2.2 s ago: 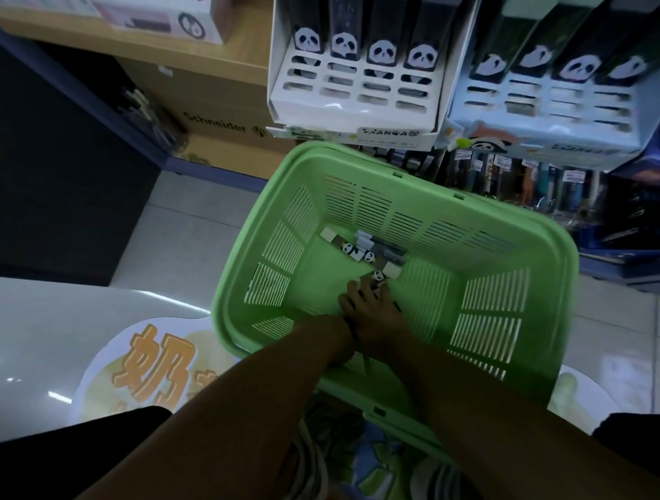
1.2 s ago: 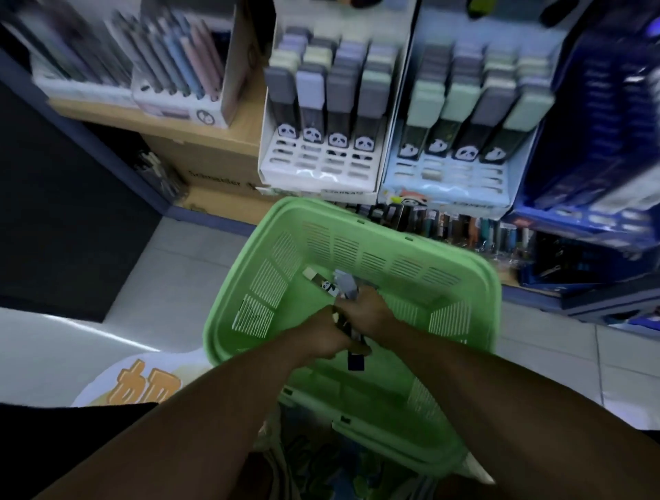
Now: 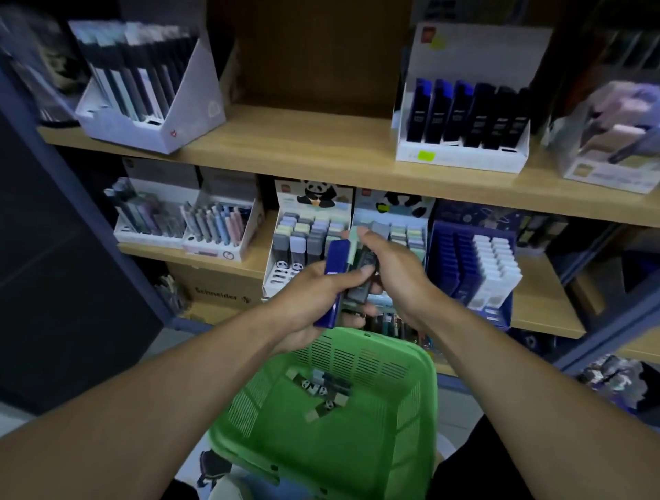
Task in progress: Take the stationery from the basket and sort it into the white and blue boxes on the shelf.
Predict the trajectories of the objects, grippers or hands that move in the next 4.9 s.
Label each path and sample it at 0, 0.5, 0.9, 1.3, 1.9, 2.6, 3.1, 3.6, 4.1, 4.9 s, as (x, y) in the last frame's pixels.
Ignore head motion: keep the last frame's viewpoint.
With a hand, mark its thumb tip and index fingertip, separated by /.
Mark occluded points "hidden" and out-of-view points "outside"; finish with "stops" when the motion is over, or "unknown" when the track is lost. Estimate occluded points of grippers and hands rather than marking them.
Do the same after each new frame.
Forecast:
gray-capped panda lead case: (362, 276) (362, 249) (366, 254) (352, 270) (375, 252) (376, 262) stops
dark blue lead case: (332, 282) (297, 279) (314, 285) (308, 288) (279, 296) (308, 293) (319, 296) (348, 285) (462, 294) (467, 291)
mint-capped panda lead case: (352, 250) (319, 258) (337, 267) (328, 270) (292, 276) (319, 263) (317, 264) (328, 296) (387, 313) (400, 311)
mint-capped panda lead case: hidden hidden hidden hidden hidden hidden hidden (327, 266) (389, 280) (394, 286)
left hand: (371, 267)/(377, 272) (335, 263)/(336, 260) (352, 273)/(343, 273) (342, 278)/(335, 281) (289, 264)/(305, 280) (310, 264)/(326, 275) (322, 270)/(338, 278) (341, 274)/(345, 282) (386, 288)/(400, 293) (410, 291)/(411, 298)
right hand: (358, 227)/(340, 254) (358, 222)/(352, 245) (346, 228)/(362, 273) (360, 251)/(357, 256) (381, 241)/(378, 228) (386, 248)/(384, 246) (350, 250)/(352, 259) (365, 260)/(361, 264) (483, 280)/(488, 280) (471, 287)/(474, 279)

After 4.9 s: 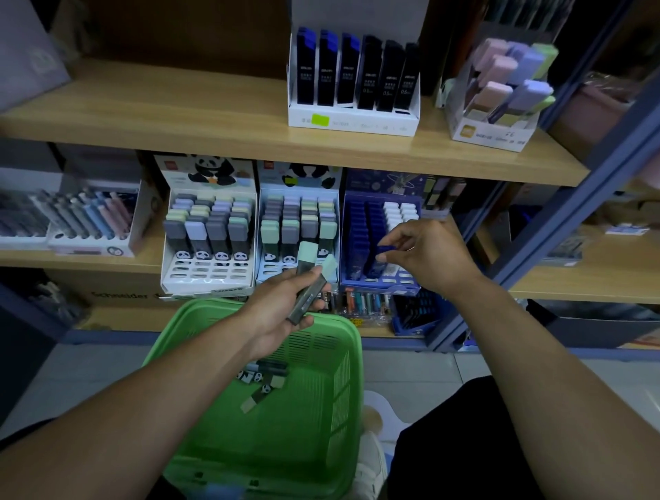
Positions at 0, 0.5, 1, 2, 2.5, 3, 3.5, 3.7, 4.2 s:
mint-capped panda lead case: (312, 290) (314, 292) (306, 289) (309, 240) stops
mint-capped panda lead case: (304, 264) (305, 268) (298, 262) (254, 269) (263, 264) (283, 266) (317, 250) (323, 248) (326, 241)
left hand: (320, 268)/(324, 274) (330, 278)/(326, 277) (315, 266)/(321, 271) (235, 253)/(267, 261) (244, 250)/(274, 257) (278, 268)/(279, 257) (315, 269)/(308, 239) (322, 274)/(312, 228) (322, 276)/(317, 212)
right hand: (380, 255)/(383, 247) (387, 245)/(386, 244) (363, 236)/(362, 237) (308, 225)/(306, 221) (315, 224)/(310, 219) (321, 229)/(321, 234) (314, 241)/(324, 231) (321, 238)/(329, 231) (327, 235)/(330, 232)

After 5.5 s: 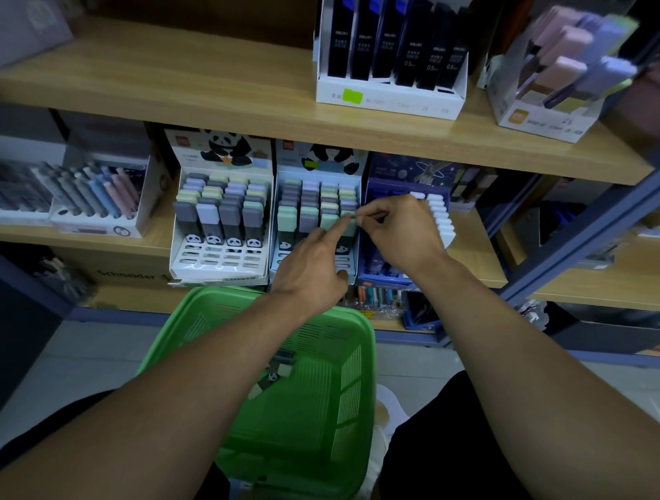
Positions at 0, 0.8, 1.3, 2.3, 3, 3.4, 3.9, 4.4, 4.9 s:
cream-capped panda lead case: hidden (235, 357) (235, 357) (235, 357) hidden hidden hidden (235, 257) (207, 280)
left hand: (345, 270)/(346, 206) (240, 427)/(239, 398) (236, 426)/(230, 410) (244, 408)/(233, 407) (231, 401)/(217, 400) (238, 357)/(232, 389) (236, 285)/(259, 298) (239, 213)/(268, 242) (214, 219)/(229, 234)
right hand: (364, 215)/(357, 212) (284, 380)/(273, 370) (252, 389)/(254, 346) (265, 380)/(267, 364) (235, 372)/(247, 357) (241, 372)/(252, 380) (216, 337)/(219, 300) (208, 296)/(211, 238) (177, 283)/(177, 243)

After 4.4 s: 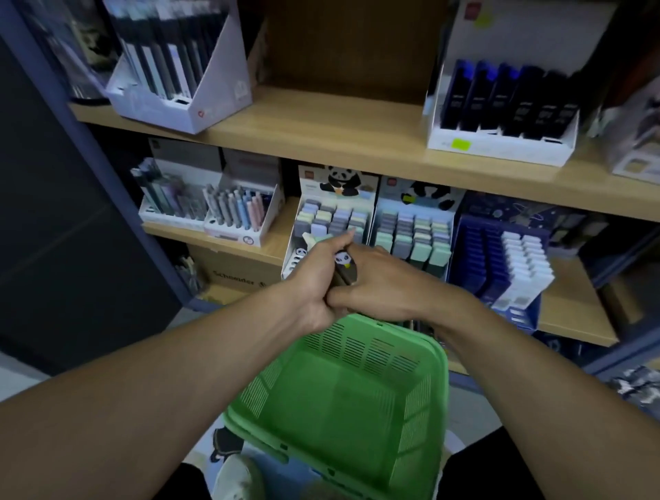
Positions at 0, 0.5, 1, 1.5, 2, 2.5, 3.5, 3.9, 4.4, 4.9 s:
cream-capped panda lead case: (343, 268) (318, 283) (318, 278) (310, 238) (297, 238) (294, 239) stops
cream-capped panda lead case: hidden hidden (271, 290) (263, 288) (255, 274) (253, 275) (263, 272) (252, 289) (258, 282) (258, 283)
lavender-capped panda lead case: hidden hidden (288, 283) (276, 276) (278, 264) (281, 262) (286, 257) (315, 244) stops
green-capped panda lead case: hidden hidden hidden hidden (262, 261) (262, 261) (272, 247) (263, 273) (272, 264) (279, 263)
left hand: (356, 232)/(374, 258) (334, 235)/(340, 249) (305, 253)/(306, 274) (280, 260)/(283, 261) (278, 251)/(286, 255) (282, 252)/(279, 256) (292, 240)/(299, 254) (279, 259)/(284, 269) (281, 260)/(289, 261) (285, 263)/(290, 263)
right hand: (326, 294)/(329, 250) (305, 280)/(305, 250) (309, 282)/(309, 267) (316, 232)/(310, 219) (303, 228)/(299, 221) (302, 224)/(298, 220) (293, 232)/(287, 228) (327, 224)/(331, 215) (317, 228)/(316, 226) (321, 227)/(318, 222)

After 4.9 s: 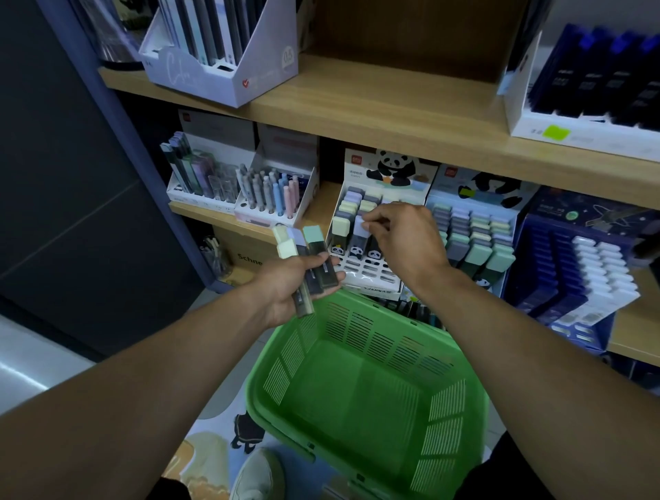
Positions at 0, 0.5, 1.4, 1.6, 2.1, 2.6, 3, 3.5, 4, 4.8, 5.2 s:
cream-capped panda lead case: (296, 278) (302, 280) (307, 282) (310, 282) (306, 279) (313, 281) (313, 283) (322, 285) (312, 291) (329, 281) (342, 274)
cream-capped panda lead case: hidden hidden hidden hidden (306, 239) (306, 240) (310, 241) (334, 245) (325, 252) (314, 262) (323, 255)
green-capped panda lead case: (320, 258) (333, 255) (379, 235) (385, 242) (381, 242) (379, 243) (375, 245) hidden hidden (377, 246) (377, 246)
lavender-capped panda lead case: (303, 255) (313, 259) (318, 265) (324, 264) (324, 260) (333, 263) (340, 266) (358, 255) (380, 253) (396, 249) (396, 247)
left hand: (327, 258)/(331, 258) (338, 256)/(338, 260) (330, 244)/(344, 259) (329, 245)/(346, 257) (333, 247)/(344, 250) (344, 255)/(348, 257) (344, 255)/(349, 259) (356, 252)/(379, 261) (326, 255)/(337, 270) (323, 252)/(332, 257) (340, 254)/(351, 263)
right hand: (369, 221)/(365, 215) (369, 226)/(363, 218) (385, 209)/(391, 206) (384, 222)/(389, 217) (383, 228)/(390, 225) (386, 225)/(385, 228) (388, 229)/(382, 226) (380, 239)/(375, 228) (391, 219)/(393, 212) (394, 232)/(395, 226) (406, 229)/(401, 228)

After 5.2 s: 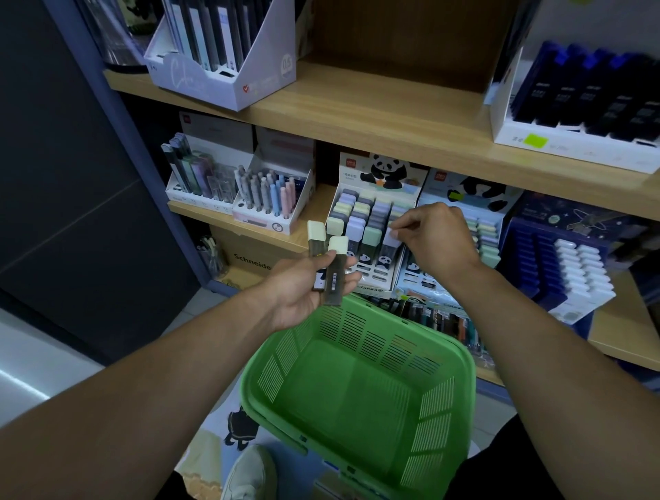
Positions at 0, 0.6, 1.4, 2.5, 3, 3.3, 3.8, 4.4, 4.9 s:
cream-capped panda lead case: (335, 271) (337, 253) (430, 249) (408, 250) (345, 238) (335, 238) (333, 238) (330, 242) (333, 245)
cream-capped panda lead case: (318, 253) (322, 274) (352, 275) (319, 246) (296, 248) (297, 243) (300, 252) (303, 253) (318, 246)
left hand: (334, 253)/(344, 261) (338, 255)/(356, 255) (357, 263)/(367, 270) (322, 241)/(322, 243) (310, 252)/(306, 253) (300, 239)/(311, 245) (292, 242)/(310, 249) (295, 245)/(305, 242) (313, 240)/(319, 242)
right hand: (397, 230)/(393, 228) (358, 239)/(354, 236) (434, 235)/(435, 233) (415, 233)/(415, 230) (347, 229)/(346, 228) (340, 224)/(337, 223) (337, 222)/(336, 221) (334, 225)/(330, 222) (346, 232)/(328, 233)

